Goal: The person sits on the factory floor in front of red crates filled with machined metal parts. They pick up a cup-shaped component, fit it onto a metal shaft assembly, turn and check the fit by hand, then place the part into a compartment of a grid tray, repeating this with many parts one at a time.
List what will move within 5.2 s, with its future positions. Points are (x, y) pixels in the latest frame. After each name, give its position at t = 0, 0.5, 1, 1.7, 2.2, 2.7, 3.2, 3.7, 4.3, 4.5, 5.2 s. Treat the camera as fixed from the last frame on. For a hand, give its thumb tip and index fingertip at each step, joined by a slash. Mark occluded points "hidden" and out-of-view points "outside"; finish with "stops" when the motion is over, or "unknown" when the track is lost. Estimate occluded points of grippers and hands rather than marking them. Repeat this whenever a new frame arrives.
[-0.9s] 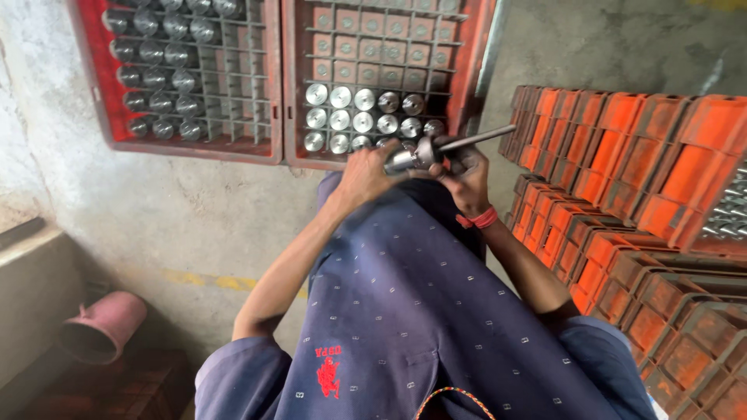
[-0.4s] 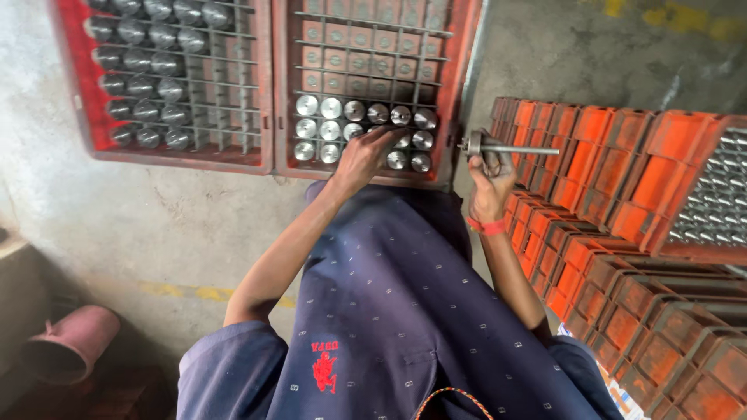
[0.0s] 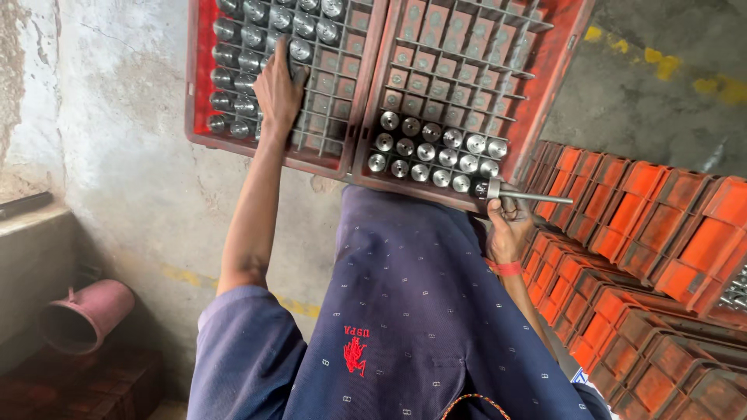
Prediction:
metal shaft gauge with pinned head: (517, 194) (490, 187) (458, 171) (528, 176) (503, 189) (486, 188) (453, 165) (462, 184) (510, 180) (505, 190) (478, 182)
machined steel cylinder: (300, 50) (276, 72) (411, 186) (388, 119) (393, 101) stops
machined steel cylinder: (329, 31) (329, 31) (329, 31) (329, 31) (329, 31) (306, 49) (398, 176) (426, 195) (416, 109) stops
machined steel cylinder: (266, 136) (266, 136) (266, 136) (266, 136) (266, 136) (266, 136) (266, 136) (266, 136) (266, 136) (266, 136) (248, 138)
left hand: (312, 62)/(289, 32) (281, 86)/(267, 57) (414, 201)/(411, 179) (387, 135)/(385, 104) (340, 70)/(337, 56) (321, 61)/(298, 36) (406, 178)/(398, 168) (421, 201)/(419, 184) (398, 122)/(415, 108) (330, 121)/(332, 105) (255, 155)/(230, 136)
right hand: (492, 200)/(502, 185) (464, 194)/(476, 179) (434, 193)/(441, 170) (493, 186)/(507, 176) (476, 195)/(487, 196) (461, 193)/(470, 180) (428, 186)/(438, 167) (440, 204)/(447, 181) (481, 188)/(495, 184) (476, 196)/(487, 183) (454, 191)/(462, 176)

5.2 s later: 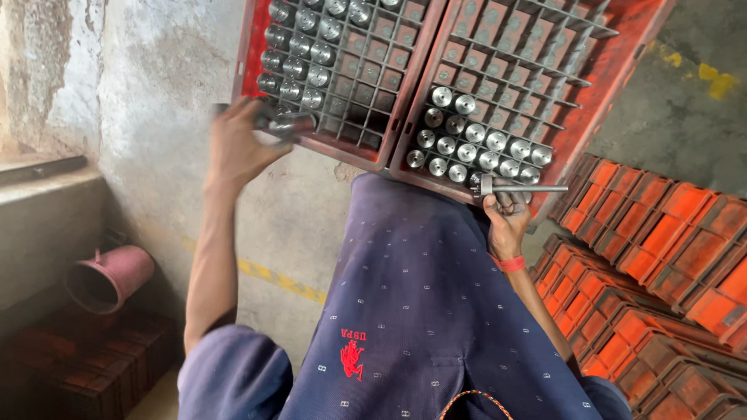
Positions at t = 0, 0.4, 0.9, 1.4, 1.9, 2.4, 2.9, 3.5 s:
metal shaft gauge with pinned head: (514, 188) (501, 171) (522, 201) (565, 195) (549, 204) (523, 195) (506, 176) (561, 190)
machined steel cylinder: (292, 123) (415, 145) (476, 205) (479, 115) (484, 113) stops
machined steel cylinder: (285, 114) (285, 114) (285, 114) (285, 114) (287, 116) (263, 112) (459, 183) (484, 164)
left hand: (295, 140)/(273, 119) (419, 151)/(420, 138) (474, 220)/(476, 197) (460, 131)/(472, 106) (297, 119)/(282, 98) (264, 123)/(245, 99) (448, 187)/(447, 169) (475, 179)/(471, 150)
right hand: (488, 195)/(497, 181) (475, 189)/(482, 175) (495, 216)/(505, 193) (533, 203)/(549, 190) (522, 206)/(531, 203) (498, 197)/(504, 184) (477, 192)/(487, 176) (527, 197)/(542, 181)

